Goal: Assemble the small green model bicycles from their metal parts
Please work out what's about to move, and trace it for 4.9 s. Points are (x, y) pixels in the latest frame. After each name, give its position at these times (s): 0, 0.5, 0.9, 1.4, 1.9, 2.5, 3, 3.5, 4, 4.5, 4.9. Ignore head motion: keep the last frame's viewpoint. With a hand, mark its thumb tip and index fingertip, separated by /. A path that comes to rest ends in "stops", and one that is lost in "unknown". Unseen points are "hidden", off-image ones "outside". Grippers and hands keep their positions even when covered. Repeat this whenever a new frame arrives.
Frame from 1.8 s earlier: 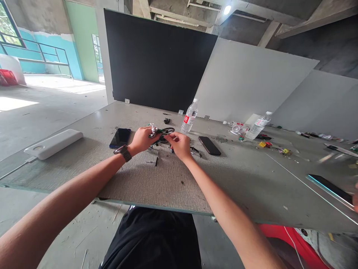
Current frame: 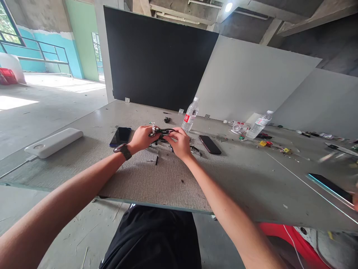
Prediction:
left hand: (159, 133)/(160, 133) (160, 133)/(159, 134) (160, 134)/(155, 137) (160, 133)/(153, 137) (159, 134)/(157, 133) stops

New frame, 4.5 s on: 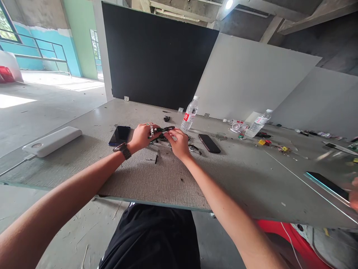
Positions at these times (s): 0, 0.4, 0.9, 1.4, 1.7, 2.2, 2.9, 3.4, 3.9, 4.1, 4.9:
right hand: (165, 133)/(164, 135) (164, 133)/(164, 135) (165, 132)/(164, 136) (166, 131)/(164, 135) (166, 132)/(165, 133) (165, 132)/(164, 133) (166, 132)/(165, 133) (168, 131)/(167, 131) (168, 131)/(175, 128) (168, 132)/(170, 129) (167, 133)/(168, 132)

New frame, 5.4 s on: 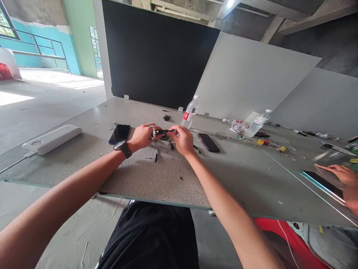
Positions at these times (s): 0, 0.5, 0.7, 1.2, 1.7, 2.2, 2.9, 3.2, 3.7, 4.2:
left hand: (163, 135)/(162, 131) (162, 135)/(164, 133) (161, 135)/(163, 132) (161, 137)/(160, 120) (164, 130)/(166, 149) (159, 124)/(167, 138) (160, 129)/(163, 135) stops
right hand: (168, 131)/(169, 131) (167, 134)/(164, 132) (167, 134)/(163, 132) (168, 133)/(165, 130) (167, 134)/(166, 132) (165, 135)/(162, 132) (178, 133)/(173, 129) (183, 134)/(178, 134) (183, 136)/(180, 136) (173, 137)/(170, 137)

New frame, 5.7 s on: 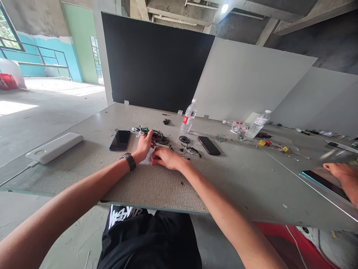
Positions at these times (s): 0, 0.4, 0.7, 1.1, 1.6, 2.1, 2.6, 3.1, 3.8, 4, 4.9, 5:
small black screwdriver: hidden hidden (163, 160) (162, 163) (161, 168) (157, 172) (155, 172) (153, 172) (156, 171) (160, 166) (171, 157) (171, 157)
left hand: (153, 129)/(152, 138) (153, 130)/(153, 139) (158, 132)/(161, 140) (162, 136)/(166, 144) (163, 136)/(166, 145) (164, 138)/(166, 146) (165, 140)/(167, 145) (163, 139)/(165, 144) (158, 135)/(155, 143) (158, 135)/(156, 142) (164, 143)/(161, 149) (164, 143)/(161, 149)
right hand: (151, 164)/(153, 164) (152, 157)/(153, 158) (166, 134)/(163, 137) (165, 135)/(165, 136) (165, 136)/(164, 137) (164, 137)/(164, 138) (164, 137)/(166, 138) (169, 137)/(169, 137) (148, 167)/(151, 161) (155, 162)/(156, 158) (163, 137)/(166, 140) (164, 137)/(166, 140)

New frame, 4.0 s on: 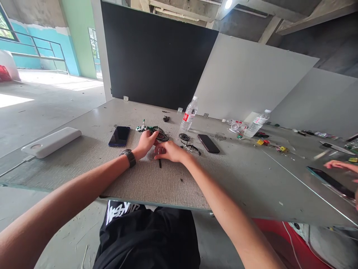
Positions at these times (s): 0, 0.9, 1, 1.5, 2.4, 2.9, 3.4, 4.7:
small black screwdriver: (160, 163) (171, 155) stops
left hand: (159, 131)/(156, 139) (164, 140)/(161, 145) (165, 140)/(161, 145) (165, 139)/(160, 146) (165, 140)/(160, 146) (165, 140)/(162, 146) stops
right hand: (155, 159)/(156, 155) (164, 134)/(166, 137) (164, 134)/(166, 137) (165, 133)/(167, 135) (166, 131)/(168, 134) (167, 131)/(169, 134) (167, 131)/(169, 134) (167, 131)/(171, 131)

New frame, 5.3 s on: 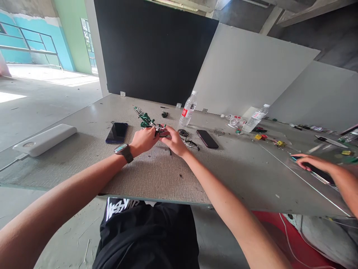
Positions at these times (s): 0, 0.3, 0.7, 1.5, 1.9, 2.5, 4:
green model bicycle: (153, 126) (153, 123) (154, 121) (169, 124) (171, 123) (172, 124) (167, 124)
left hand: (157, 134)/(154, 136) (158, 136)/(155, 137) (153, 135)/(154, 138) (156, 133)/(159, 130) stops
right hand: (159, 137)/(158, 126) (155, 132)/(157, 128) (157, 130)/(159, 123) (167, 126)/(165, 128) (169, 127)/(168, 126) (171, 127)/(170, 125) (168, 129)/(167, 125)

